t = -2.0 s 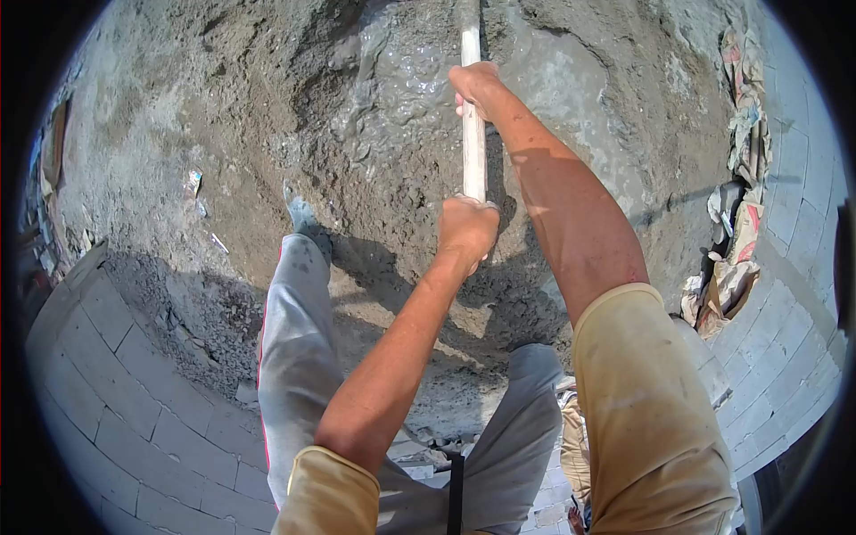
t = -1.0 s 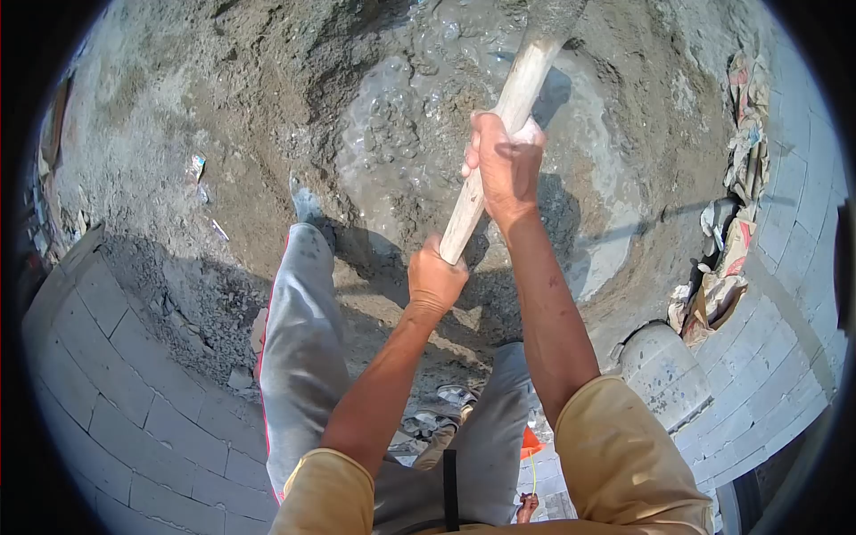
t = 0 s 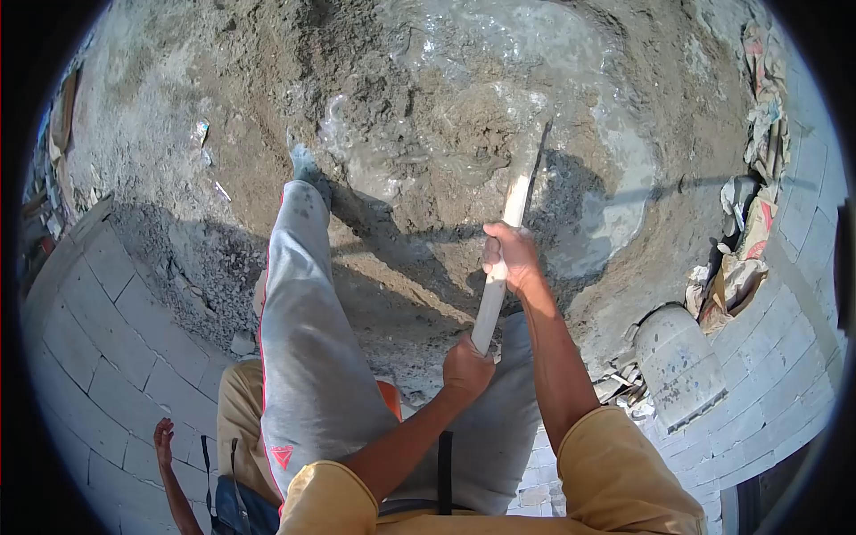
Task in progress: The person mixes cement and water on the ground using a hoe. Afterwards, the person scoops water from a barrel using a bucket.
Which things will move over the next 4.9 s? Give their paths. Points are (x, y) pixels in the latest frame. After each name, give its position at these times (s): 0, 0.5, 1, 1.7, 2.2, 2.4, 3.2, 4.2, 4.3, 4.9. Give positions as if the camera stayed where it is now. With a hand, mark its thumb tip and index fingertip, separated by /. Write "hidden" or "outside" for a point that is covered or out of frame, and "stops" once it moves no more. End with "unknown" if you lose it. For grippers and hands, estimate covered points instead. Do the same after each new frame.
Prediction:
wooden-handled hoe: (516, 203) (454, 60) (388, 110) (629, 267) (548, 260) (497, 294) (650, 247) (514, 271) (511, 297) (534, 284)
left hand: (488, 350)/(476, 340) (445, 244)/(437, 245) (461, 247)/(464, 263) (523, 351)/(517, 342) (454, 379)/(440, 366) (319, 348)/(320, 334) (549, 329)/(538, 322) (421, 366)/(411, 359) (415, 376)/(408, 370) (461, 376)/(446, 364)
right hand: (487, 223)/(494, 232) (407, 89)/(412, 98) (386, 136)/(395, 141) (609, 268)/(608, 279) (515, 253)/(518, 259) (452, 277)/(457, 288) (643, 248)/(637, 246) (491, 285)/(488, 293) (495, 310)/(490, 318) (506, 276)/(505, 281)

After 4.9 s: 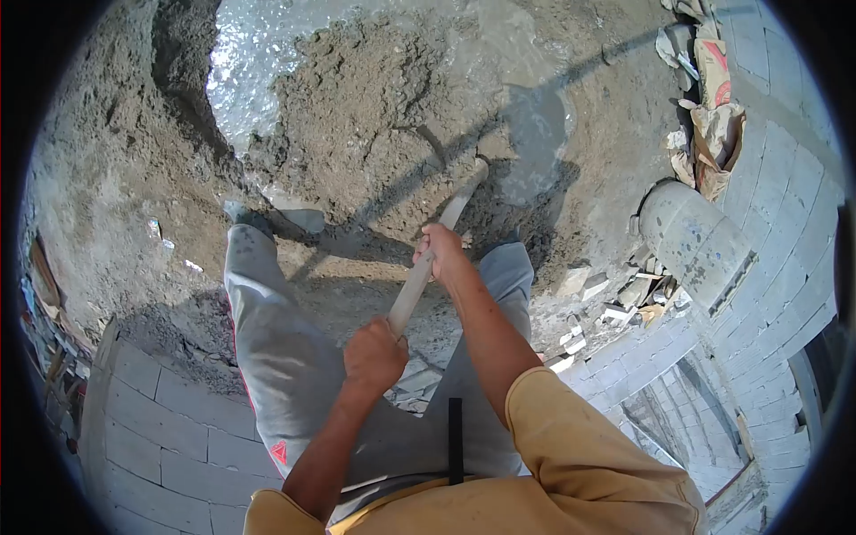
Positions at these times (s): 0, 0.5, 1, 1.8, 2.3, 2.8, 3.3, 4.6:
wooden-handled hoe: (448, 221) (369, 275) (382, 165) outside (424, 186) outside (414, 170) (423, 228)
left hand: (402, 338)/(384, 331) (223, 349)/(219, 342) (339, 333)/(322, 333) (432, 105)/(417, 120) (413, 327)/(402, 331) (391, 153)/(381, 164) (426, 324)/(414, 327) (401, 353)/(393, 354)
right hand: (425, 225)/(427, 230) (316, 263)/(323, 277) (353, 184)/(361, 185) outside (398, 215)/(401, 225) (365, 12)/(371, 18) (392, 201)/(397, 212) (393, 265)/(399, 278)

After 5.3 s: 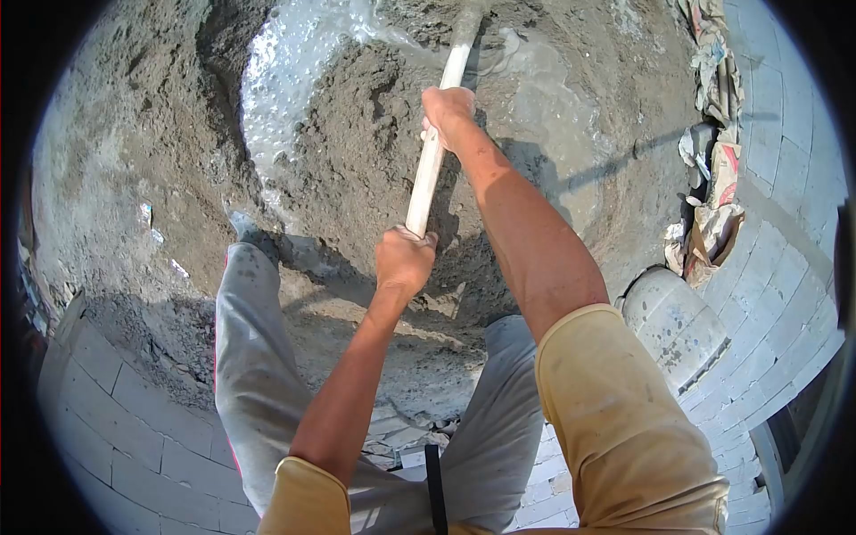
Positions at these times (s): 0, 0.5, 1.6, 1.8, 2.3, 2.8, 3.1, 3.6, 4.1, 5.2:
wooden-handled hoe: (452, 78) (473, 296) (494, 326) (506, 267) (513, 281) (566, 236) (616, 130) (526, 260) (627, 231) (637, 259)
left hand: (436, 236)/(420, 242) (426, 414)/(415, 410) (467, 493)/(447, 494) (508, 442)/(487, 459) (500, 432)/(482, 447) (478, 346)/(468, 333) (562, 223)/(542, 221) (460, 379)/(441, 378) (538, 304)/(529, 293) (546, 320)/(536, 311)
right hand: (432, 91)/(434, 101) (446, 322)/(451, 332) (462, 323)/(460, 329) (470, 269)/(465, 278) (469, 276)/(465, 283) (552, 252)/(554, 262) (591, 120)/(586, 127) (501, 268)/(500, 276) (622, 231)/(618, 235) (626, 255)/(621, 259)

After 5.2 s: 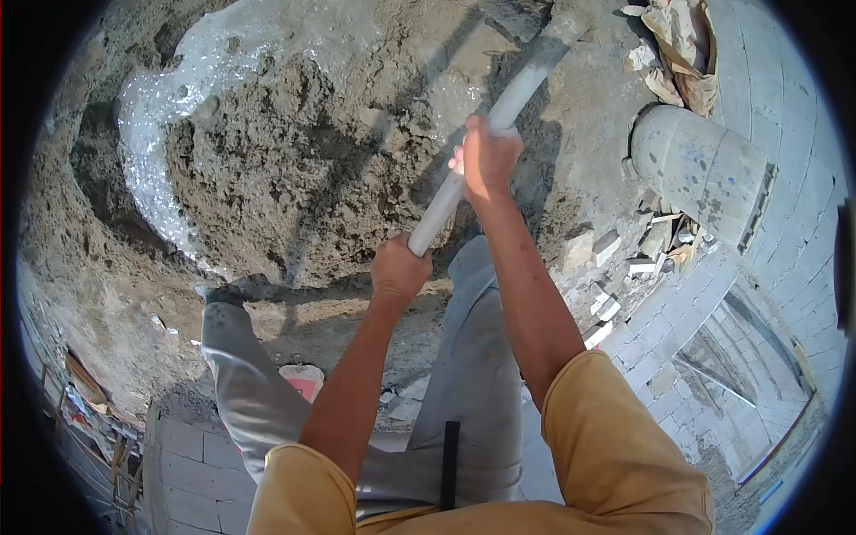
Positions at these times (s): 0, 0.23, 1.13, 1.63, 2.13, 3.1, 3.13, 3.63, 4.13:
wooden-handled hoe: (507, 110) (478, 103) (532, 190) (386, 214) (302, 260) (113, 185) (118, 185) (255, 251) (89, 219)
left hand: (424, 251)/(413, 245) (439, 222)/(424, 222) (418, 297)/(409, 289) (316, 354)/(305, 346) (290, 411)/(280, 405) (162, 251)/(166, 251) (168, 255)/(173, 255) (366, 379)/(361, 375) (161, 276)/(164, 280)
right hand: (466, 117)/(467, 126) (461, 105)/(461, 113) (503, 183)/(499, 189) (365, 212)/(363, 217) (275, 285)/(281, 293) (127, 180)/(134, 178) (133, 183)/(140, 180) (249, 294)/(256, 299) (95, 224)/(105, 218)

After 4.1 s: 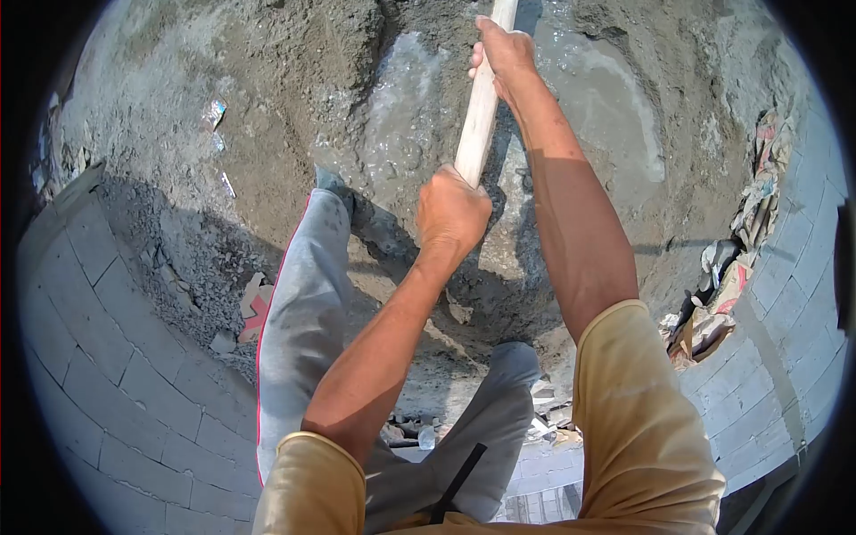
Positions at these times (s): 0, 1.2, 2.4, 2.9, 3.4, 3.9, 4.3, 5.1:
wooden-handled hoe: (503, 16) (640, 42) (565, 103) (602, 348) (612, 240) (598, 227) (549, 338) (526, 324)
left hand: (474, 190)/(457, 188) (593, 159)/(579, 144) (563, 239)/(554, 236) (532, 494)/(523, 482) (594, 355)/(581, 357) (570, 337)/(558, 338) (488, 425)/(480, 423) (516, 410)/(510, 417)
right hand: (477, 17)/(476, 32) (624, 32)/(621, 38) (545, 108)/(546, 116) (567, 345)/(567, 346) (594, 236)/(589, 237) (584, 216)/(577, 208) (526, 356)/(528, 355) (514, 338)/(515, 335)

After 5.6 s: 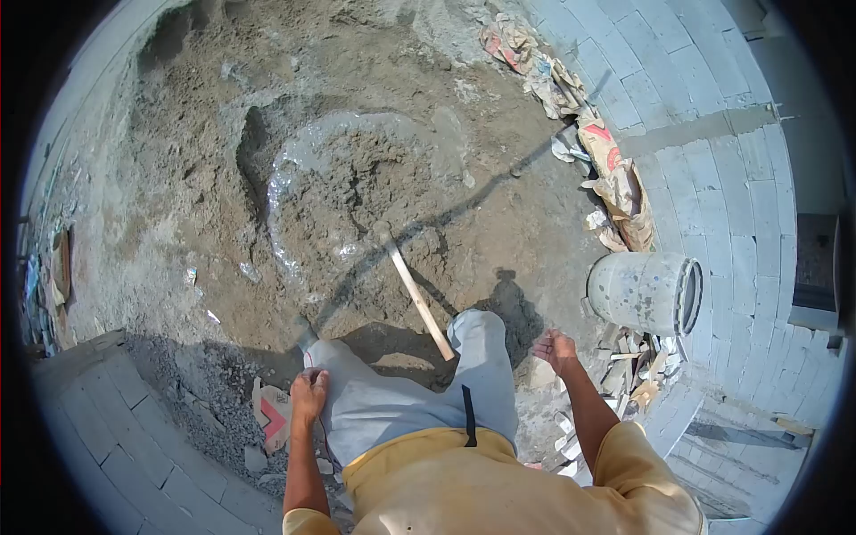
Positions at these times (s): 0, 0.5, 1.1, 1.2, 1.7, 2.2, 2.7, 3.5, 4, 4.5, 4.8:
left hand: (326, 370)/(322, 367) (222, 377)/(223, 373) (327, 437)/(315, 415) (344, 435)/(338, 411) (389, 469)/(379, 455) (432, 483)/(421, 473) (508, 483)/(501, 474) (640, 416)/(633, 408) (694, 311)/(682, 304) (682, 290)/(678, 289) (680, 291)/(678, 285)
right hand: (549, 329)/(543, 332) (395, 520)/(395, 521) (392, 516)/(389, 517) (399, 524)/(396, 526) (412, 533)/(408, 531) (412, 532)/(406, 532) (501, 534)/(496, 533) (583, 487)/(578, 487) (701, 356)/(696, 355) (659, 294)/(655, 297) (626, 298)/(624, 297)

